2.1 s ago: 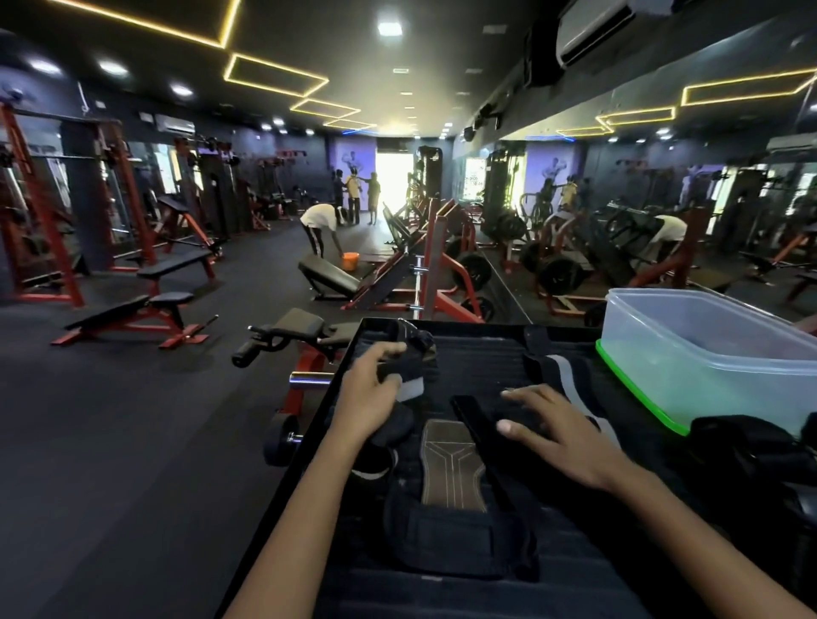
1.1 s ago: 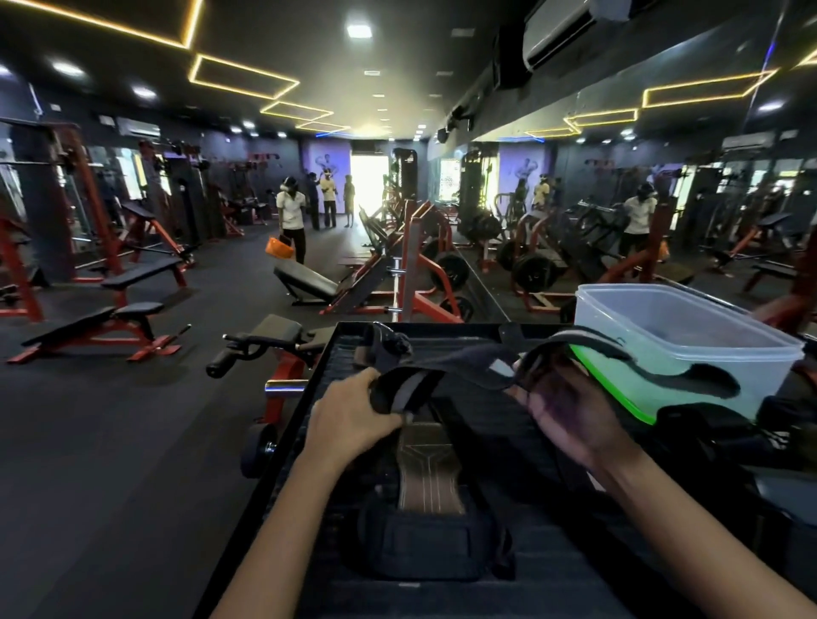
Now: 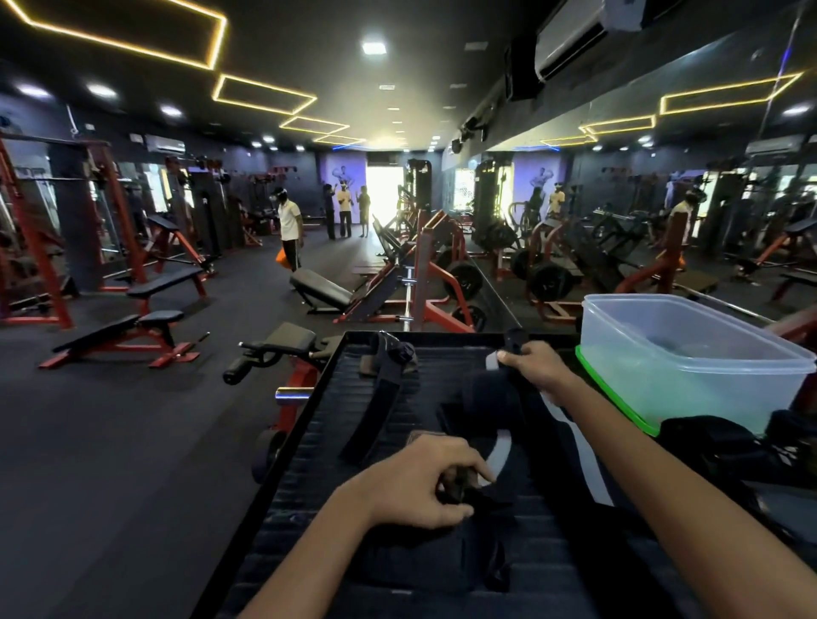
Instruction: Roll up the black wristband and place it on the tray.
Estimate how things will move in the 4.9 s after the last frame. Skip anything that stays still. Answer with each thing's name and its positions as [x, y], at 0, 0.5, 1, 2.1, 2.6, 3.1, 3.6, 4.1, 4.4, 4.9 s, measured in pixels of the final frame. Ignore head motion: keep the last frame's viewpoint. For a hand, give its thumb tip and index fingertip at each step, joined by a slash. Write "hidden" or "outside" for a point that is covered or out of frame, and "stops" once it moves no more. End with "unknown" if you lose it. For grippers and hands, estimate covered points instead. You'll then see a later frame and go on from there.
black wristband with grey stripe: [492, 421] [496, 438] [498, 433] [502, 457] [495, 460] [499, 452] stops
left hand: [469, 501]/[491, 477] [476, 452]/[475, 452] [499, 437]/[475, 384] [492, 437]/[498, 429] [486, 445]/[489, 435] [489, 435]/[493, 429] [486, 436]/[497, 428] [493, 451]/[503, 428] [495, 445]/[502, 440] [495, 437]/[498, 450]
right hand: [493, 359]/[507, 359] [491, 398]/[494, 399] [501, 420]/[503, 404] [519, 451]/[513, 440] [508, 462]/[504, 447] [517, 444]/[507, 437] [503, 464]/[509, 438] [506, 453]/[502, 435] [509, 448]/[508, 451] [507, 455]/[511, 437]

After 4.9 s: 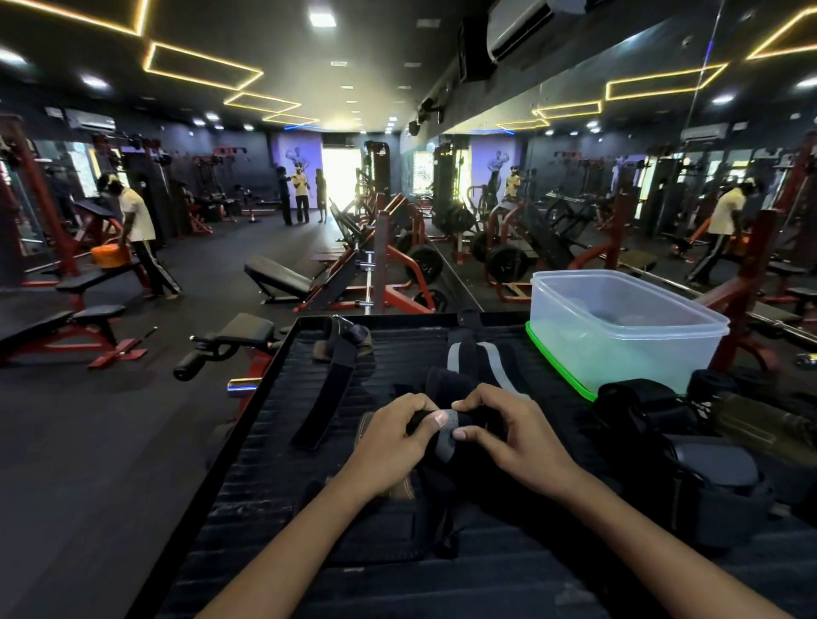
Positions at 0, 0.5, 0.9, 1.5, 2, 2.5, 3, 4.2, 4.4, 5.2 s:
black wristband with grey stripe: [449, 421] [449, 418] [441, 413] [447, 417] [446, 427] [447, 422] [446, 414] [457, 432] [458, 435] [452, 422]
left hand: [443, 412]/[447, 424] [446, 417]/[444, 412] [431, 399]/[421, 398] [437, 404]/[431, 408] [448, 418]/[435, 408] [451, 418]/[449, 405] [444, 405]/[432, 399] [403, 410]/[443, 372] [412, 406]/[446, 377] [452, 414]/[459, 409]
right hand: [455, 428]/[459, 411] [463, 409]/[451, 407] [454, 417]/[454, 376] [456, 422]/[461, 390] [456, 439]/[453, 410] [456, 418]/[454, 394] [458, 420]/[447, 396] [491, 439]/[480, 443] [488, 432]/[478, 440] [475, 417]/[485, 420]

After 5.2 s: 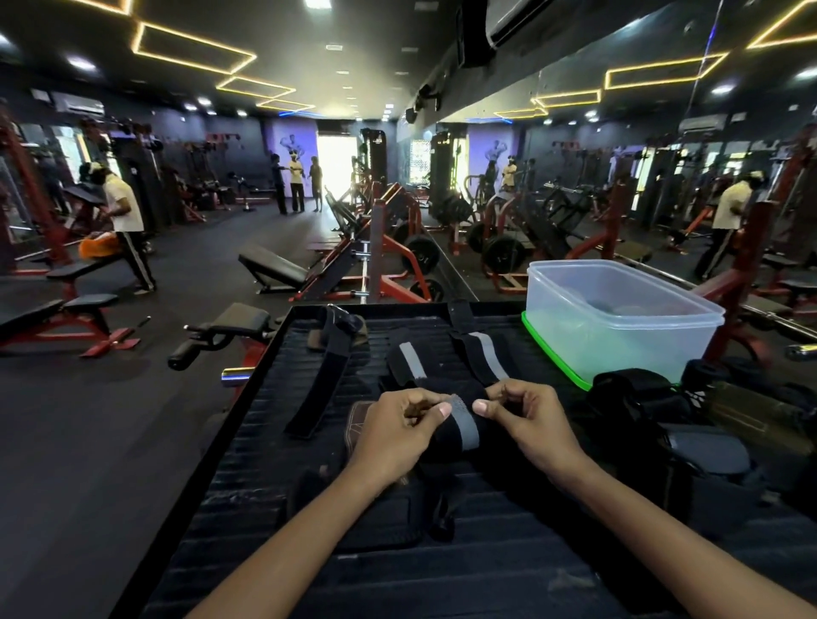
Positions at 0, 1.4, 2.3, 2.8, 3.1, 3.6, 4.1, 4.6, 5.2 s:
black wristband with grey stripe: [447, 411] [446, 409] [449, 413] [451, 415] [450, 421] [444, 432] [447, 432] [452, 423] [460, 395]
left hand: [446, 403]/[453, 398] [456, 421]/[451, 407] [454, 417]/[453, 425] [460, 434]/[452, 417] [460, 440]/[455, 418] [462, 465]/[446, 445] [459, 469]/[449, 436] [450, 452]/[453, 411] [421, 378]/[435, 368]
right hand: [469, 406]/[480, 409] [460, 420]/[458, 403] [462, 439]/[461, 406] [463, 444]/[470, 416] [459, 451]/[461, 430] [459, 465]/[459, 443] [465, 464]/[462, 437] [467, 457]/[470, 435] [486, 416]/[475, 383]

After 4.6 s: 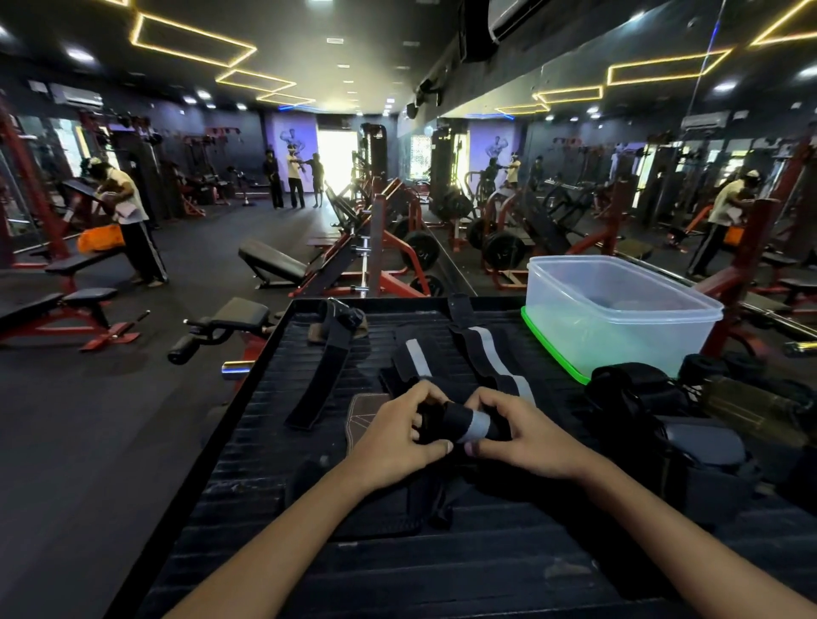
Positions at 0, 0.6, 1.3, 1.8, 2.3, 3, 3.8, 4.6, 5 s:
black wristband with grey stripe: [452, 415] [460, 387] [452, 413] [444, 394] [443, 364] [444, 404] [436, 394] stops
left hand: [450, 443]/[453, 403] [422, 370]/[436, 360] [400, 351]/[351, 317] [410, 346]/[418, 316] [492, 426]/[492, 404] [452, 445]/[444, 430] [427, 439]/[456, 424] [464, 453]/[455, 449] [456, 454]/[456, 440]
right hand: [467, 448]/[470, 427] [486, 407]/[475, 376] [486, 428]/[500, 411] [476, 427]/[490, 419] [483, 428]/[498, 410] [468, 443]/[464, 437] [459, 452]/[452, 452] [463, 472]/[466, 467] [463, 460]/[466, 448]

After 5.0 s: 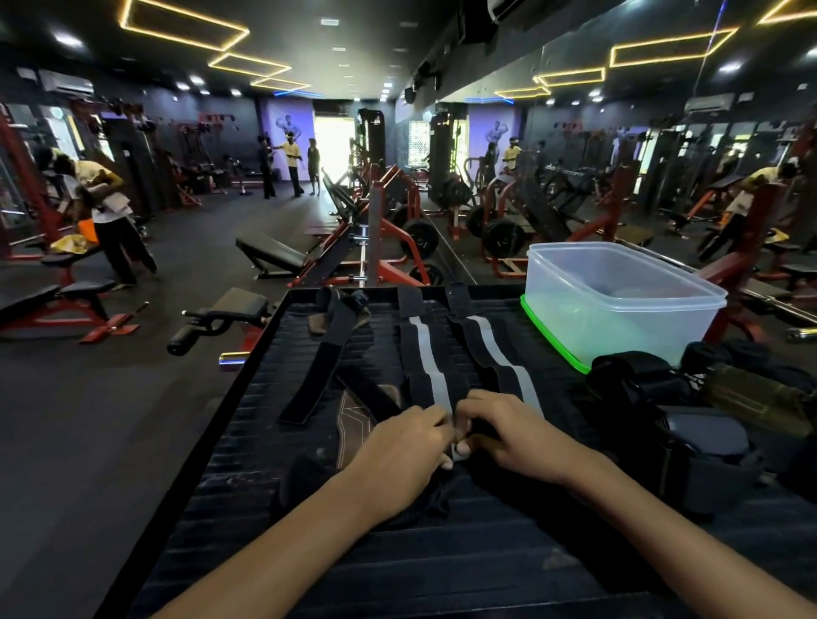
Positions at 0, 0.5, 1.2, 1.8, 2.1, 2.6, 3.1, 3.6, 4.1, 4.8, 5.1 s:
black wristband with grey stripe: [438, 389] [434, 373] [439, 376] [437, 352] [411, 300] [406, 285] [379, 318] [420, 407] [420, 424] [427, 434] [427, 435]
left hand: [453, 445]/[453, 431] [436, 429]/[431, 424] [439, 403]/[439, 390] [451, 358]/[446, 322] [396, 290]/[396, 273] [381, 262]/[384, 250] [364, 270]/[382, 264] [352, 324]/[358, 308] [370, 329]/[377, 312] [405, 336]/[409, 328] [410, 342]/[411, 335]
right hand: [460, 452]/[464, 440] [469, 421]/[451, 425] [460, 406]/[458, 401] [447, 328]/[441, 318] [416, 317]/[428, 280] [407, 385]/[408, 321] [372, 377]/[369, 316] [435, 414]/[433, 422] [431, 402]/[443, 410] [418, 345]/[418, 332] [425, 343]/[425, 334]

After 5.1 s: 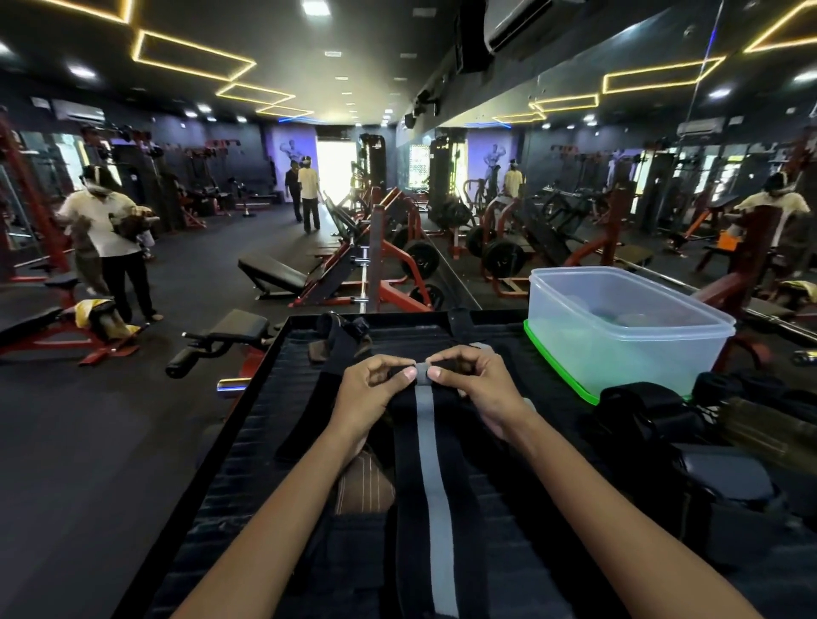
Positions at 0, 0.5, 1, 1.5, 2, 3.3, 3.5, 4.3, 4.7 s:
black wristband with grey stripe: [431, 472] [434, 487] [428, 475] [432, 468] [446, 470] [447, 439] [447, 433] [427, 416] [431, 386]
left hand: [412, 373]/[413, 365] [412, 372]/[412, 374] [411, 370]/[405, 376] [412, 382]/[410, 372] [421, 380]/[417, 374] [411, 378]/[413, 381] [412, 376]/[410, 378] [405, 377]/[407, 374] [406, 377]/[402, 381]
right hand: [428, 375]/[427, 365] [424, 381]/[426, 366] [423, 387]/[422, 366] [427, 378]/[425, 364] [430, 354]/[425, 361] [428, 393]/[433, 377] [427, 366]/[424, 380] [424, 375]/[435, 381] [442, 395]/[434, 368]

